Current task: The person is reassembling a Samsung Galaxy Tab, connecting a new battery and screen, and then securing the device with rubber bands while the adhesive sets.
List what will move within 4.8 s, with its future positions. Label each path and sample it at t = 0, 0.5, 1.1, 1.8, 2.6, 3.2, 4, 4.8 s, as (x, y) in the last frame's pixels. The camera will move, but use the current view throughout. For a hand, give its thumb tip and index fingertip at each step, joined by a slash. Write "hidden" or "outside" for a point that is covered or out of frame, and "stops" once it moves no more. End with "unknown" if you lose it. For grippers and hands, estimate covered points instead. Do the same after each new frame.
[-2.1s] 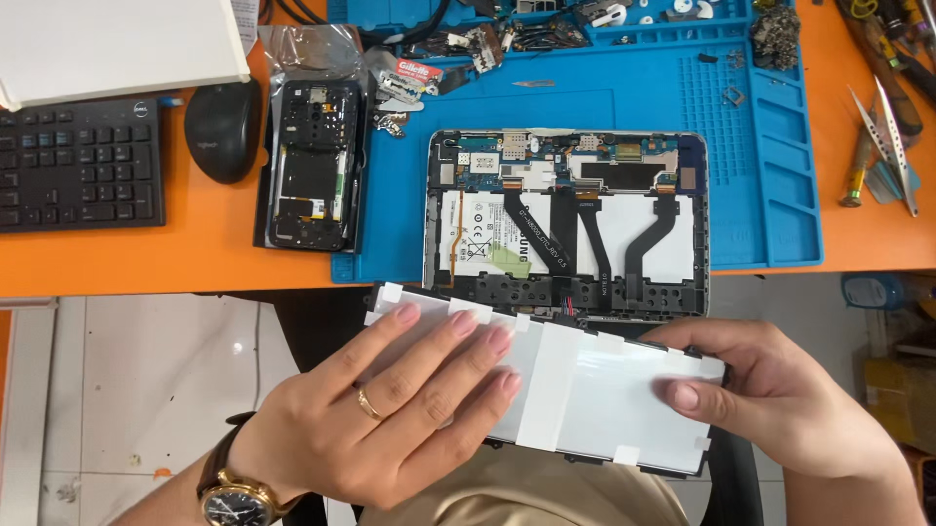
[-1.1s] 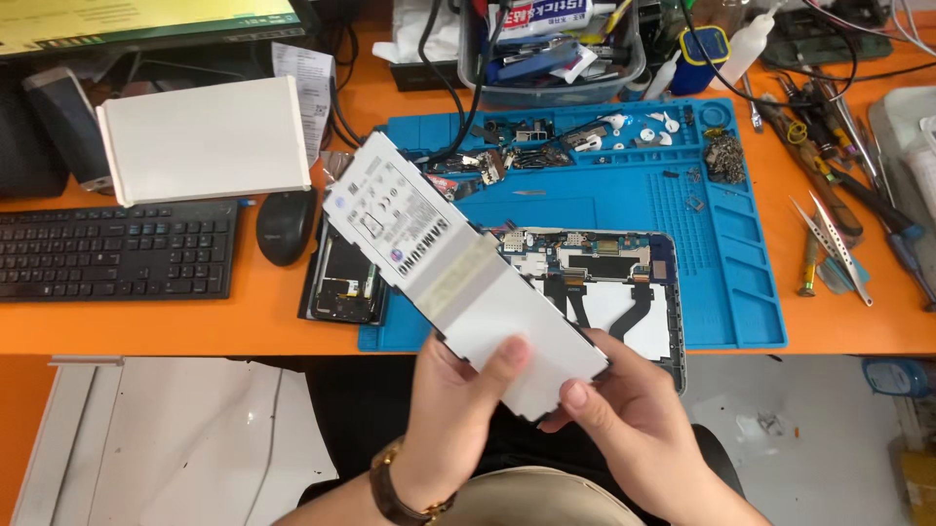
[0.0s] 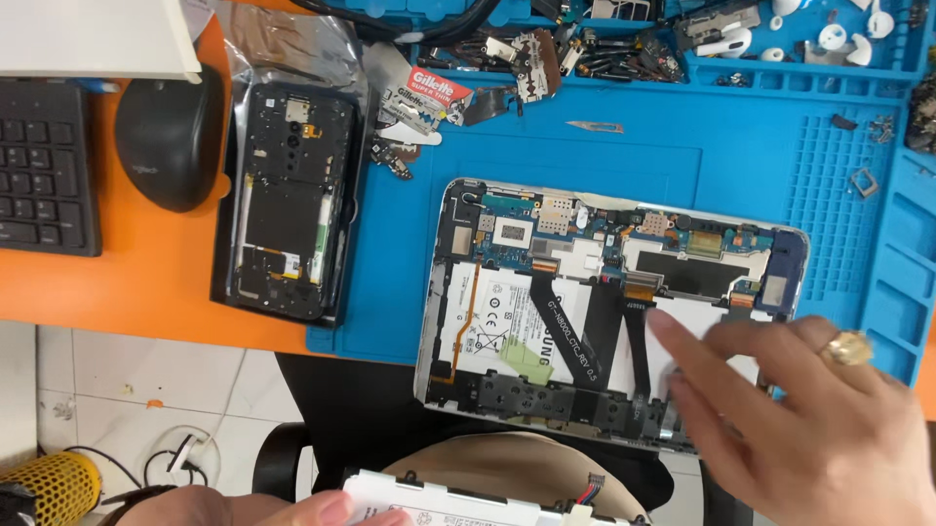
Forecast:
white Samsung replacement battery: (490, 508) (590, 405) (597, 373) (590, 373) (589, 375) (586, 366) (592, 373) (578, 353)
left hand: (323, 522)/(410, 525) (401, 414)/(484, 431) (454, 425)/(513, 375) (462, 445)/(515, 369) (465, 428)/(508, 376) (465, 421)/(506, 367) (467, 427)/(506, 375) (545, 428)/(547, 319)
right hand: (677, 390)/(663, 331) (798, 347)/(766, 304) (631, 393)/(623, 322) (631, 391)/(613, 320) (640, 392)/(620, 330) (630, 385)/(614, 325) (632, 389)/(616, 326) (628, 364)/(608, 315)

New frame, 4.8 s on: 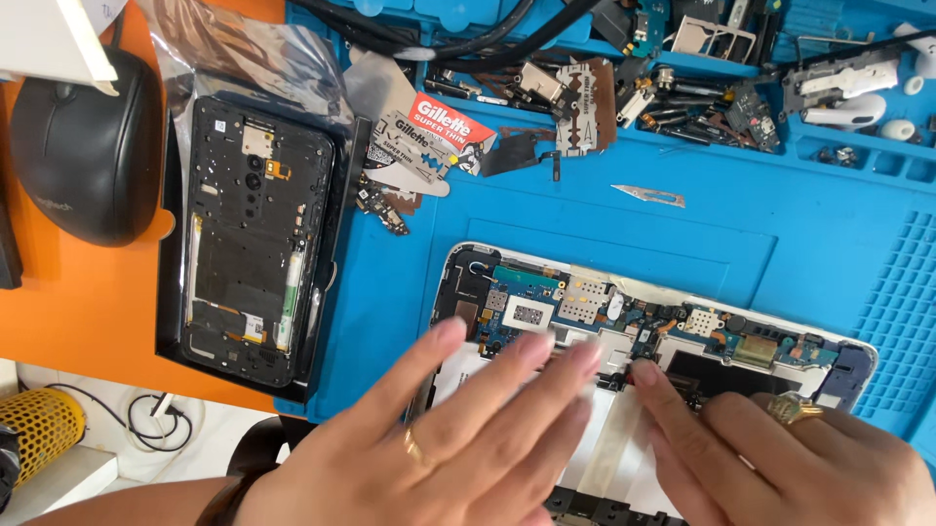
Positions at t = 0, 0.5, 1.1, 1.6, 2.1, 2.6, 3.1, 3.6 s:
white Samsung replacement battery: (614, 438) (615, 449) (608, 460) (614, 450) stops
left hand: outside/(589, 410) outside/(623, 372) (609, 517)/(639, 377) (604, 519)/(631, 375) (615, 498)/(625, 377) outside/(627, 368) outside/(629, 361) outside/(627, 370)
right hand: (663, 440)/(648, 380) (663, 448)/(654, 388) outside/(633, 467) (636, 498)/(643, 393) (634, 477)/(644, 390) (640, 486)/(648, 397) (643, 479)/(650, 398) (640, 475)/(646, 390)

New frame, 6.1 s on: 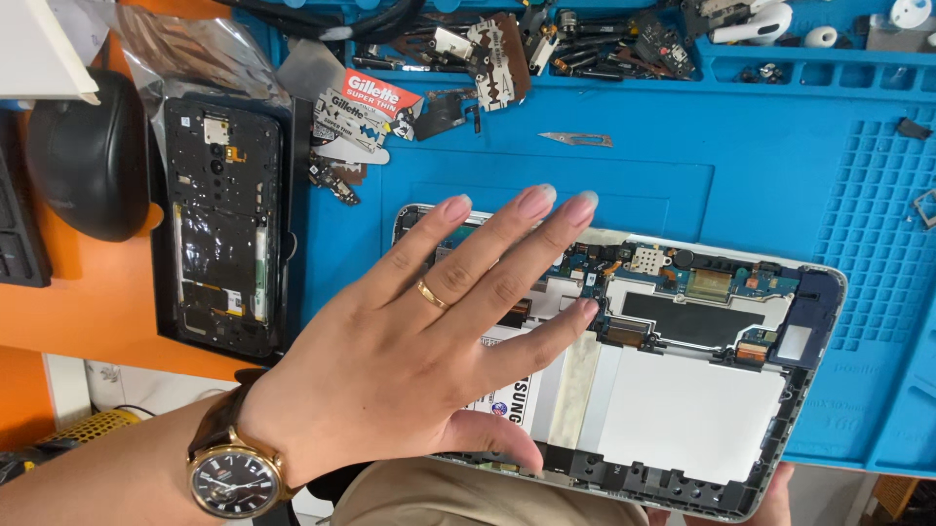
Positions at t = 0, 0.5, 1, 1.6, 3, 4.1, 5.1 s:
white Samsung replacement battery: (582, 392) (584, 392) (584, 381) (598, 421) (594, 435) (585, 386) (574, 386)
white Samsung tablet with open back: (603, 362) (609, 361) (603, 355) (596, 356) (596, 356) (597, 350) (580, 383)
left hand: (565, 486)/(603, 294) (558, 477)/(594, 297) (550, 483)/(601, 290) (568, 443)/(609, 303) (548, 422)/(579, 302) (613, 451)/(617, 409) (549, 411)/(621, 423)

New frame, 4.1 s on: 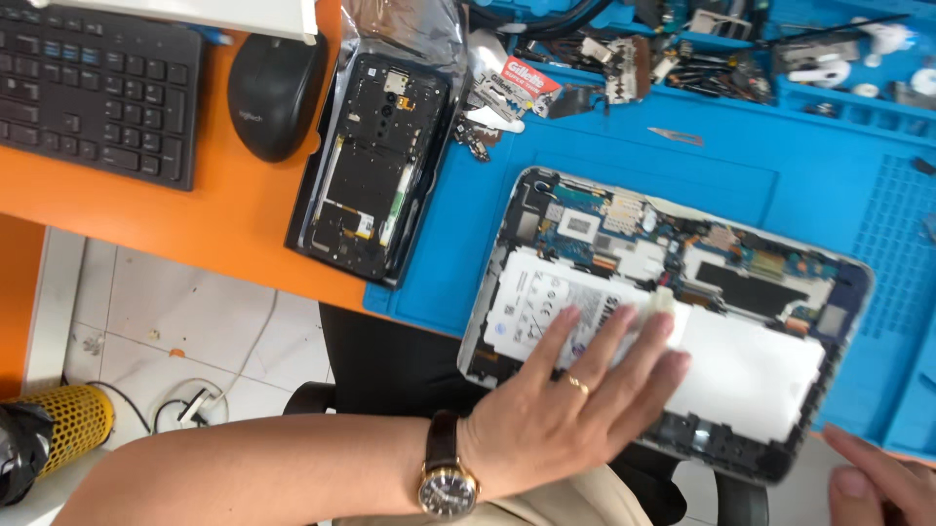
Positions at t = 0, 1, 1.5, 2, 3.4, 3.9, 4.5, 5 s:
white Samsung replacement battery: (651, 348) (660, 327) (756, 496) hidden hidden hidden hidden hidden
white Samsung tablet with open back: (661, 321) (663, 328) (841, 520) (614, 383) outside outside outside outside
left hand: (667, 411)/(685, 360) (624, 359)/(701, 354) outside/(695, 463) (531, 443)/(584, 366) outside outside/(609, 518) stops
right hand: (849, 477)/(833, 441) outside/(824, 520) outside/(822, 507) (885, 478)/(853, 432) outside outside outside outside

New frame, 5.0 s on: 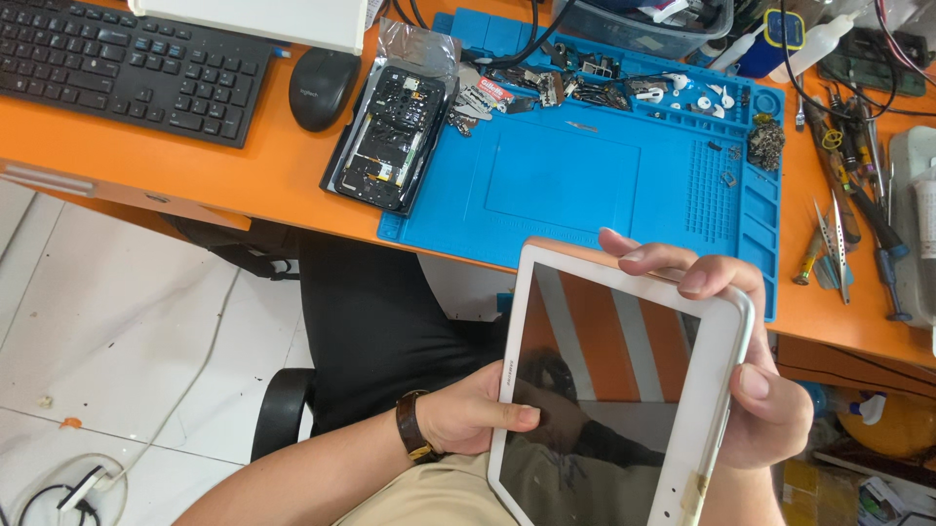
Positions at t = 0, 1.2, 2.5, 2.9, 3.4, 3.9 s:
white Samsung replacement battery: hidden hidden hidden hidden (551, 229) (559, 264)
white Samsung tablet with open back: (607, 402) (607, 403) (572, 232) (509, 59) (553, 241) (564, 264)
left hand: (537, 421)/(566, 400) (537, 422)/(553, 400) (525, 304)/(536, 252) (504, 190)/(498, 179) (551, 266)/(599, 255) (565, 296)/(575, 274)
right hand: (741, 376)/(691, 301) (735, 382)/(690, 308) (888, 239)/(810, 157) (807, 239)/(810, 182) outside (658, 26)/(643, 11)

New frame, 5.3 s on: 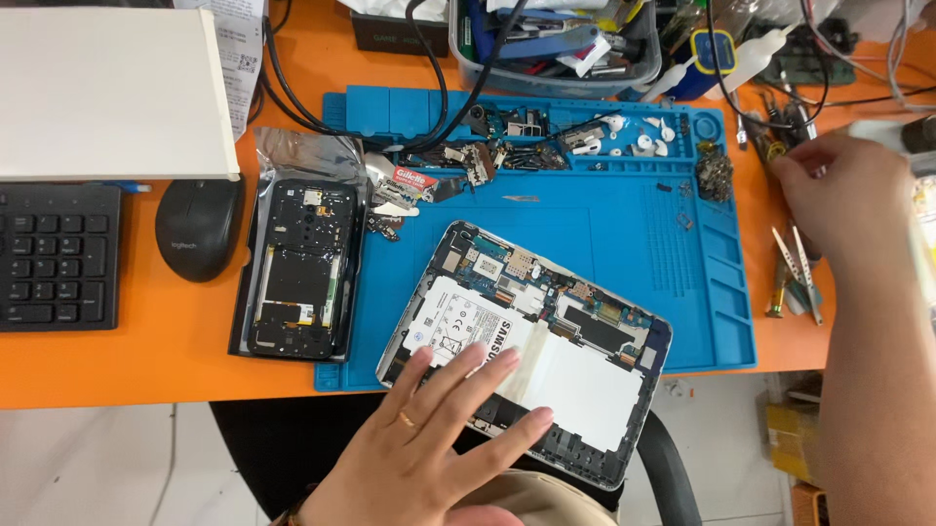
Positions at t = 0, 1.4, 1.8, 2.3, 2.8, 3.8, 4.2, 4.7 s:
white Samsung replacement battery: (524, 362) (514, 370) (514, 370) (508, 381) (503, 374) (512, 366) (505, 374) (503, 362)
thin yellow rubber band: hidden outside (663, 439) (675, 362) (592, 294) (598, 347) (582, 369) (525, 355)
left hand: (528, 524)/(552, 416) outside (519, 409)/(514, 363) (567, 367)/(573, 280) (590, 272)/(573, 270) (597, 259)/(538, 273) (604, 275)/(551, 284) (606, 256)/(533, 250)
right hand: (781, 163)/(788, 177) outside (672, 467)/(639, 418) (668, 374)/(668, 328) (589, 320)/(581, 308) unknown

